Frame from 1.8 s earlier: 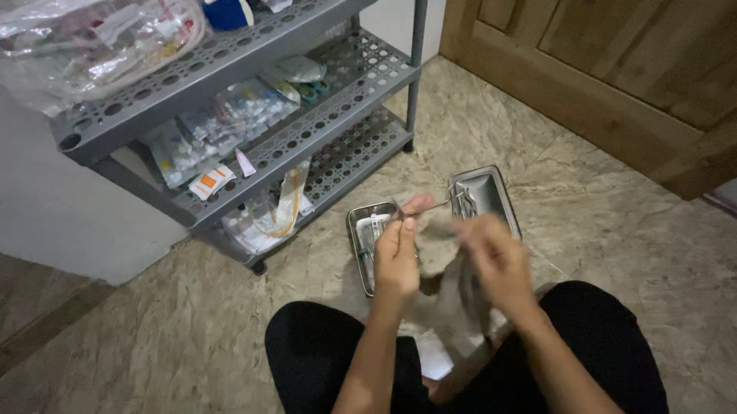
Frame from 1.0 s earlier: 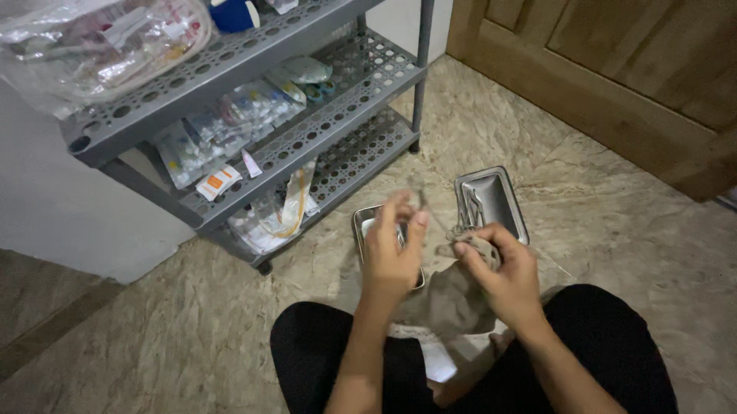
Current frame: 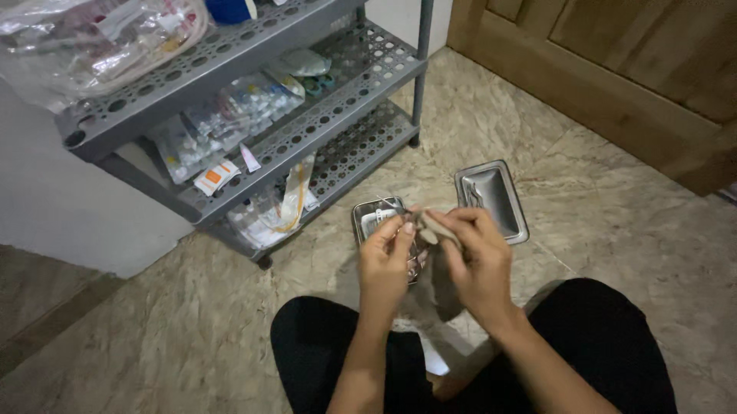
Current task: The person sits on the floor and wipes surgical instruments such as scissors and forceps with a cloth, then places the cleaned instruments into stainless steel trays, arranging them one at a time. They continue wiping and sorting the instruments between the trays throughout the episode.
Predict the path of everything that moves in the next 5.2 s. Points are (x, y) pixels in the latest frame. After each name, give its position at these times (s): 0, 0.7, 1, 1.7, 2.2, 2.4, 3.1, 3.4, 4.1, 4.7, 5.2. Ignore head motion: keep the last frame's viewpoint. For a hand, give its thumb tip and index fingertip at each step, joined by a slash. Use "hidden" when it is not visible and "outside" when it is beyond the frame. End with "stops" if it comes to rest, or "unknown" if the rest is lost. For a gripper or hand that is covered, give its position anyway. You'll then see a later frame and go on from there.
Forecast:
gray-brown cloth: (441, 265) (437, 263) (447, 272) (463, 307) (449, 325) (449, 325) (468, 280) (448, 288) (441, 277) (436, 280) (431, 281)
straight steel forceps: (410, 225) (409, 209) (411, 215) (397, 218) (417, 246) (425, 251) (501, 209) (485, 218) (479, 217) stops
left hand: (408, 226)/(418, 213) (410, 218)/(416, 217) (398, 212)/(401, 210) (386, 211)/(400, 215) (406, 224)/(422, 221) (412, 232)/(432, 225) (466, 288)/(452, 258) (447, 284)/(432, 259) (437, 270)/(431, 257) (429, 272)/(425, 257) (425, 272)/(421, 258)
right hand: (442, 237)/(435, 212) (435, 233)/(425, 202) (463, 224)/(456, 206) (447, 252)/(429, 237) (425, 271)/(419, 242) (429, 275)/(424, 254) (492, 232)/(501, 222) (476, 237)/(493, 233) (476, 232)/(489, 224) stops

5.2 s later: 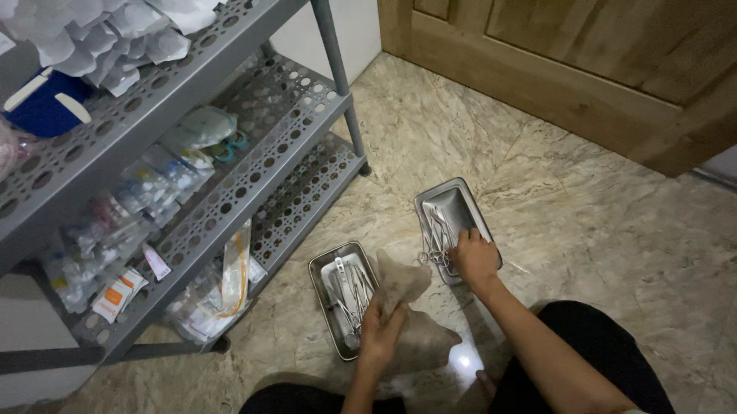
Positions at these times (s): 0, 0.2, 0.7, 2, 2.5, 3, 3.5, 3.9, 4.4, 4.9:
gray-brown cloth: (412, 316) (414, 317) (422, 307) (447, 313) (448, 312) (449, 317) (447, 321) (451, 324) (424, 336) (429, 344)
curved steel forceps: hidden hidden hidden (365, 288) (360, 281) (354, 285) (358, 290) (357, 290) (386, 281) (396, 276)
left hand: (403, 308)/(397, 290) (401, 300)/(388, 282) (367, 288)/(381, 288) (369, 285)/(368, 286) (374, 285)/(368, 287) (374, 289)/(368, 285) (370, 287)/(366, 289) (358, 277)/(356, 281) (378, 263)/(378, 257) (397, 268)/(397, 263)
right hand: (445, 248)/(461, 233) (433, 242)/(443, 227) (420, 301)/(415, 266) (457, 291)/(454, 266) (462, 293)/(460, 269) (454, 285)/(448, 271) (451, 289)/(447, 273) (453, 283)/(448, 286) (404, 315)/(398, 283) (409, 319)/(424, 299)

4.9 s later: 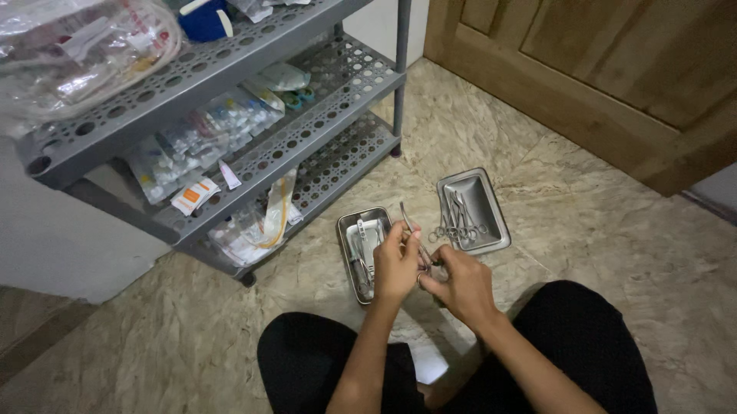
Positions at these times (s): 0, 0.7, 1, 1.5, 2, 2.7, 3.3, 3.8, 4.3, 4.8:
gray-brown cloth: (438, 301) (438, 313) (439, 307) (441, 304) (444, 277) (428, 274) (413, 266) (443, 277) (448, 242) (450, 225)
curved steel forceps: (416, 239) (423, 243) (417, 235) (421, 240) (426, 230) (392, 233) (364, 235) (392, 230) (435, 257) (430, 236)
left hand: (418, 232)/(418, 229) (428, 243)/(423, 243) (423, 231)/(418, 231) (423, 233)/(421, 231) (429, 235)/(431, 225) (393, 232)/(404, 233) (354, 219)/(365, 212) (383, 222)/(394, 216) (437, 247)/(436, 235) (424, 242)/(420, 232)
right hand: (422, 278)/(438, 262) (422, 283)/(442, 274) (426, 272)/(431, 250) (430, 282)/(428, 259) (424, 281)/(442, 231) (413, 252)/(410, 227) (428, 300)/(414, 271) (440, 265)/(440, 239) (454, 217)/(453, 201) (454, 207)/(461, 192)

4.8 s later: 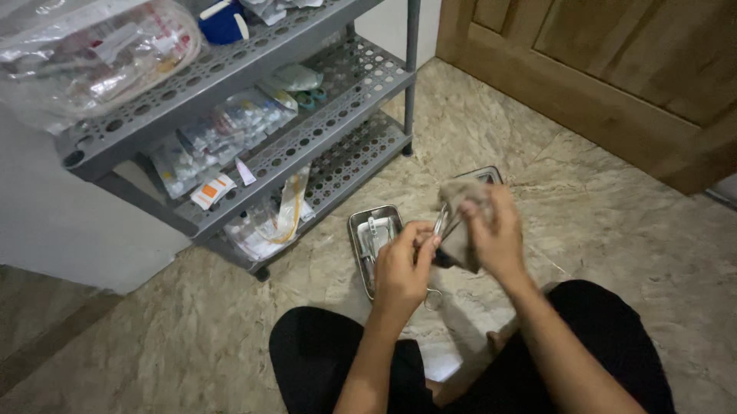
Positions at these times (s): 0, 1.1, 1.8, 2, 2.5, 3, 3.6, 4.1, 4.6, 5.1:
gray-brown cloth: (459, 222) (433, 278) (460, 283) (469, 285) (441, 289) (452, 285) (450, 260) (441, 281) (442, 276) (440, 292)
curved steel forceps: (439, 232) (403, 243) (374, 234) (379, 226) (403, 235) (375, 233) (385, 236) (398, 243) (407, 245) (374, 238)
left hand: (432, 238)/(429, 228) (398, 229)/(399, 221) (359, 214)/(364, 210) (364, 212)/(371, 205) (404, 227)/(410, 215) (378, 230)/(389, 227) (383, 234)/(393, 232) (404, 247)/(407, 247) (404, 242)/(411, 242) (370, 229)/(381, 223)
right hand: (463, 203)/(470, 189) (428, 288)/(427, 250) (452, 264)/(444, 250) (456, 253)/(453, 246) (416, 283)/(417, 233) (445, 255)/(440, 235) (444, 246)/(440, 230) (428, 258)/(430, 255) (437, 246)/(431, 230) (423, 278)/(424, 247)

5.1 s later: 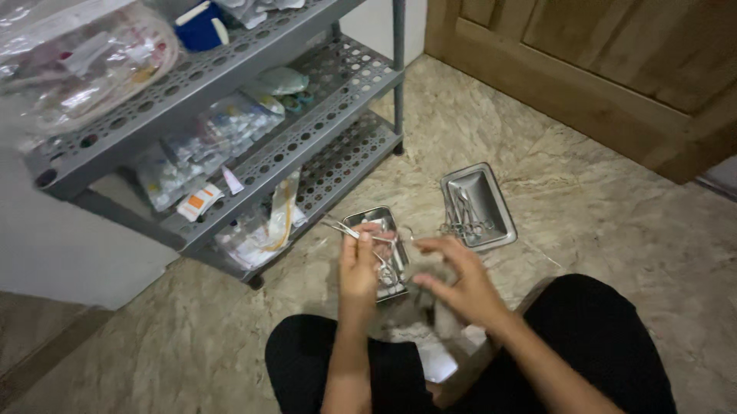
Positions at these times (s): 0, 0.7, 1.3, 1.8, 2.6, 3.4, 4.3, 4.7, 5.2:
gray-brown cloth: (438, 293) (476, 316) (487, 294) (497, 284) (499, 284) (477, 284) (475, 291) (471, 294) (459, 285)
curved steel forceps: (368, 240) (445, 258) (469, 234) (471, 214) stops
long slim steel scalpel handle: hidden (391, 248) (391, 248) (391, 248) (391, 248) (391, 248) (391, 248) (387, 239) (375, 225)
left hand: (365, 231)/(375, 225) (436, 244)/(448, 245) (469, 227)/(472, 238) (474, 225)/(473, 230) (470, 231)/(466, 238) (471, 228)/(466, 231) (379, 257)/(378, 260) (383, 253)/(380, 257) (385, 243)/(383, 236)
right hand: (420, 279)/(419, 248) (451, 299)/(445, 277) (475, 281)/(463, 269) (475, 249)/(471, 239) (463, 256)/(467, 242) (477, 262)/(485, 249) (464, 265)/(471, 253) (459, 273)/(463, 261) (454, 255)/(457, 254)

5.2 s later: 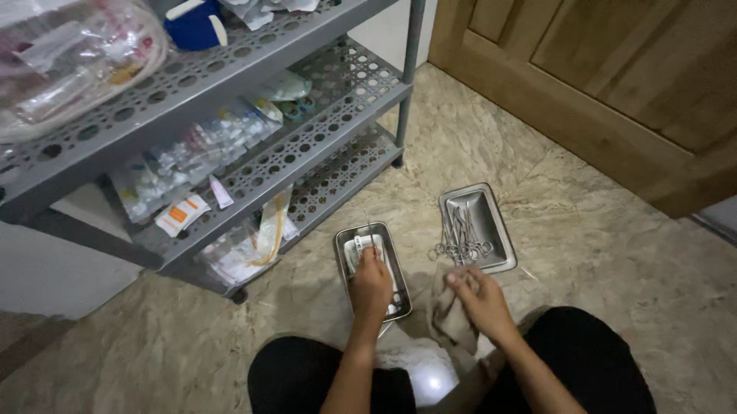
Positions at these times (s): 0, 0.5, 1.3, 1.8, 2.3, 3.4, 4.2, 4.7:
gray-brown cloth: (451, 308) (410, 277) (416, 315) (430, 319) (442, 319) (437, 314) (458, 229) (482, 225)
long slim steel scalpel handle: (373, 247) (359, 249) (335, 242) (341, 231) (329, 221) (396, 249) (460, 295) (450, 292)
left hand: (377, 259)/(375, 251) (364, 257)/(371, 249) (343, 245)/(347, 237) (356, 236)/(359, 225) (343, 221)/(347, 206) (409, 253)/(413, 237) (430, 301)/(447, 294) (431, 312)/(443, 307)
right hand: (449, 278)/(451, 275) (407, 261)/(414, 246) (397, 288)/(396, 269) (409, 291)/(413, 275) (420, 286)/(421, 279) (426, 276)/(432, 276) (484, 199)/(490, 186) (505, 192)/(498, 187)

